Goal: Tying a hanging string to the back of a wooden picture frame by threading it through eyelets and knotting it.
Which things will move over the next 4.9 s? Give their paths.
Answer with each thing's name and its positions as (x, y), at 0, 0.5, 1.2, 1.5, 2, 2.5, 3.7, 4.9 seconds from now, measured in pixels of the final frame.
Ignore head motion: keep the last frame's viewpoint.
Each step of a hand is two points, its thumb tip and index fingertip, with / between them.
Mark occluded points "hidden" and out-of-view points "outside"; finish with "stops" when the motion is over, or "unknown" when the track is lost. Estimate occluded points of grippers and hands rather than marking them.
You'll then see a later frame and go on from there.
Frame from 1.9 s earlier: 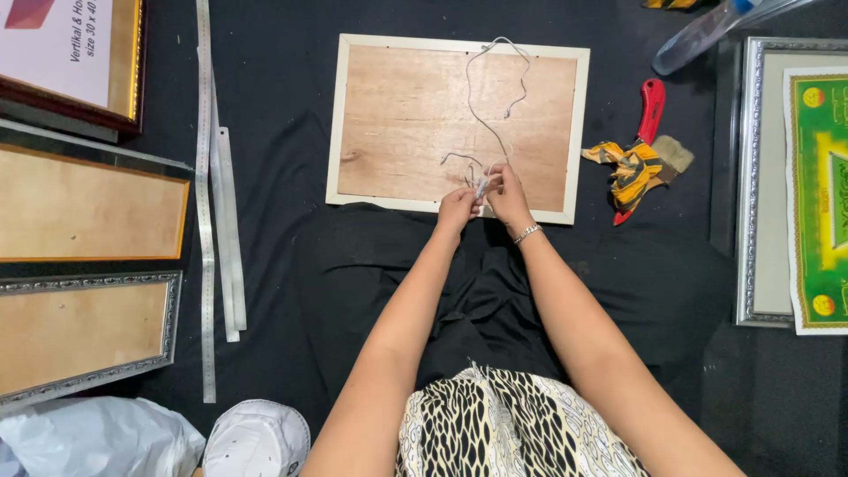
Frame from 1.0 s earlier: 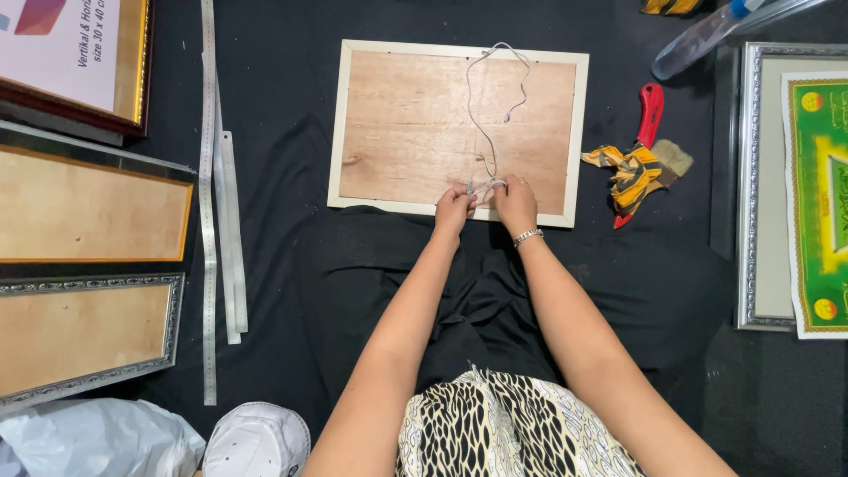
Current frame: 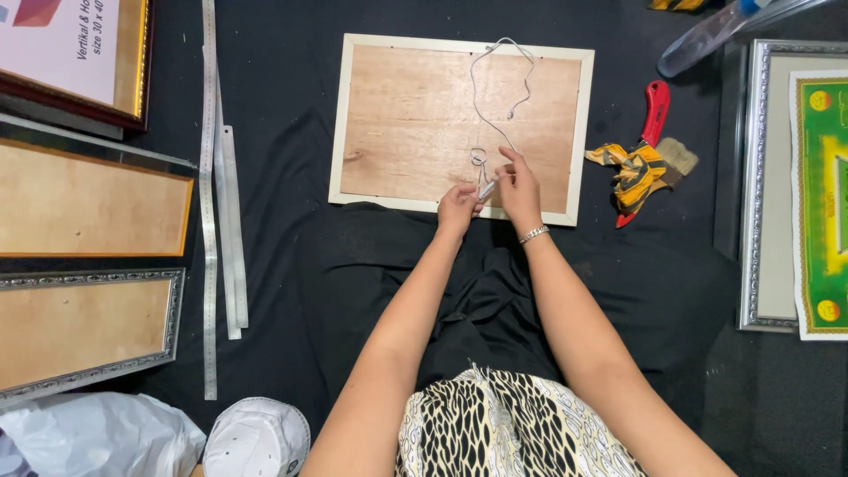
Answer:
left hand: (476, 195)/(476, 188) (475, 194)/(479, 189) (471, 194)/(469, 187) (476, 193)/(473, 187) (468, 194)/(462, 187) (489, 205)/(486, 200) (494, 197)/(489, 197) (477, 197)/(473, 189)
right hand: (502, 172)/(500, 146) (491, 189)/(483, 180) (501, 195)/(510, 192) (490, 201)/(496, 185) (499, 172)/(502, 164) (500, 166)/(499, 154) (487, 201)/(476, 184) (495, 192)/(501, 192)

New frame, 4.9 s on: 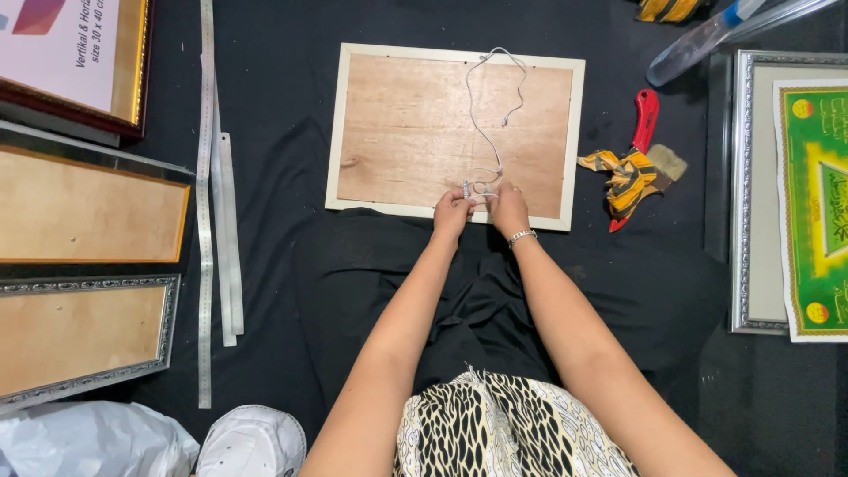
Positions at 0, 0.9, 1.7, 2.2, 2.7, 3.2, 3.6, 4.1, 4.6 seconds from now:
left hand: (474, 201)/(470, 194) (480, 206)/(478, 202) (477, 206)/(480, 202) (480, 205)/(483, 207) (480, 204)/(482, 208) (481, 206)/(483, 208) (471, 201)/(468, 198) (483, 199)/(482, 199) (487, 206)/(485, 202)
right hand: (491, 196)/(497, 196) (496, 186)/(497, 168) (483, 202)/(466, 184) (486, 205)/(477, 181) (489, 210)/(493, 204) (492, 214)/(497, 203) (491, 184)/(493, 175) (481, 186)/(473, 178) (493, 183)/(492, 180)

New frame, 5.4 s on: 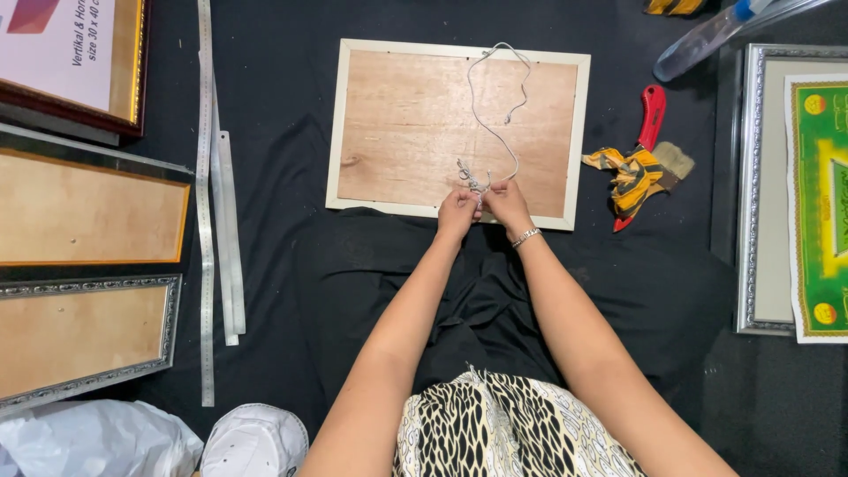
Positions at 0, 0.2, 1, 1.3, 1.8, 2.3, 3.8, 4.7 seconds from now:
right hand: (487, 196)/(494, 187) (479, 195)/(484, 184) (487, 199)/(470, 184) (483, 203)/(479, 197) (494, 197)/(504, 189) (491, 209)/(499, 196) (504, 166)/(510, 159) (483, 197)/(479, 183)

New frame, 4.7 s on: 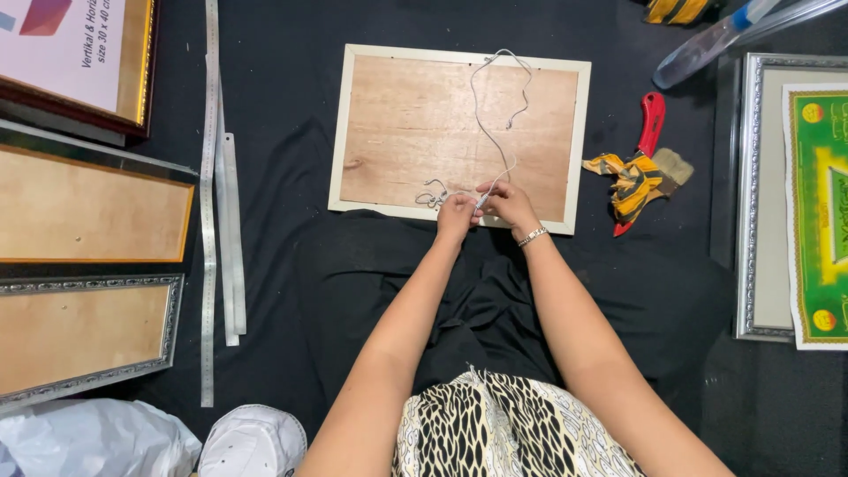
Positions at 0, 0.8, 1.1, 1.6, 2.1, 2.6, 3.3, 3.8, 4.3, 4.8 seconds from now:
right hand: (484, 201)/(480, 188) (469, 217)/(461, 199) (477, 209)/(478, 208) (495, 181)/(500, 183) (491, 214)/(493, 199) (508, 184)/(509, 176) (491, 208)/(485, 211) (483, 202)/(475, 180) (511, 188)/(515, 192) (514, 174)/(518, 181)

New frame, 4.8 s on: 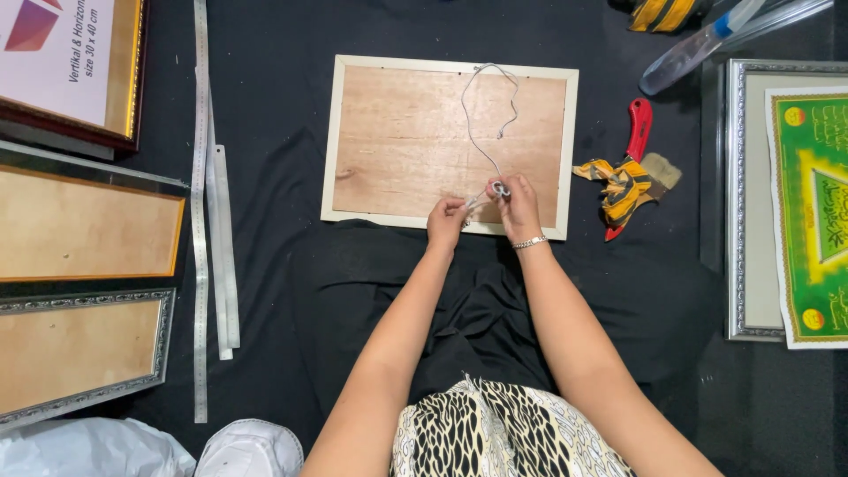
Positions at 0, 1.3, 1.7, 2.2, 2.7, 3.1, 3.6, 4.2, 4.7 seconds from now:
right hand: (502, 175)/(506, 181) (476, 202)/(470, 190) (474, 211)/(474, 207) (474, 219)/(482, 200) (478, 212)/(468, 198) (460, 221)/(461, 218) (487, 183)/(478, 182) (476, 198)/(478, 190) (460, 216)/(467, 219)

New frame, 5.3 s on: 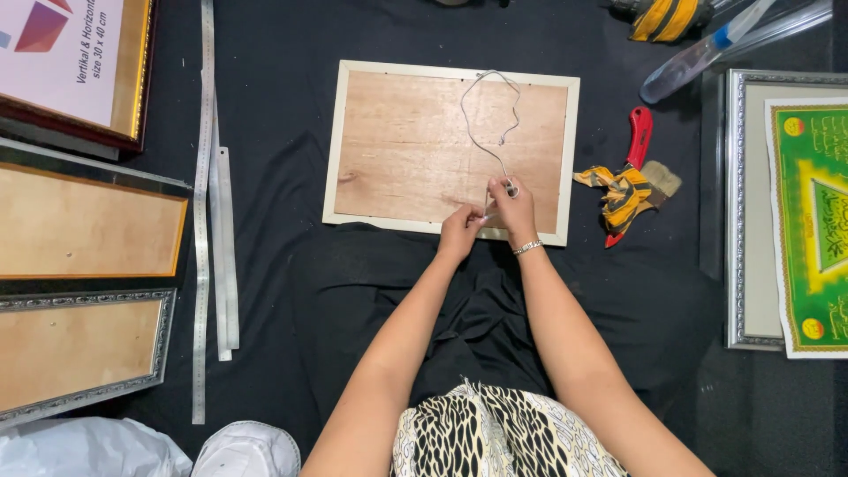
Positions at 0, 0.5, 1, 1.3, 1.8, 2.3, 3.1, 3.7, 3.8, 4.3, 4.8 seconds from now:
grey-white hanging string: (501, 163) (505, 166) (493, 168) (488, 170) (483, 169) (487, 166) (490, 161) (503, 168) (505, 168) (484, 167) (498, 170)
left hand: (487, 219)/(485, 212) (467, 208)/(464, 202) (490, 210)/(489, 217) (493, 208)/(490, 230) (490, 208)/(482, 239) (451, 202)/(460, 198) (490, 222)/(489, 217) (462, 209)/(462, 207) (465, 208)/(468, 209) (465, 208)/(459, 206) (463, 205)/(456, 204)
right hand: (490, 180)/(491, 184) (496, 198)/(490, 201) (491, 201)/(474, 178) (474, 214)/(459, 194) (468, 220)/(464, 196) (477, 199)/(479, 200) (521, 167)/(504, 162) (504, 196)/(505, 200) (484, 210)/(483, 211) (469, 219)/(455, 190) (475, 223)/(480, 214)

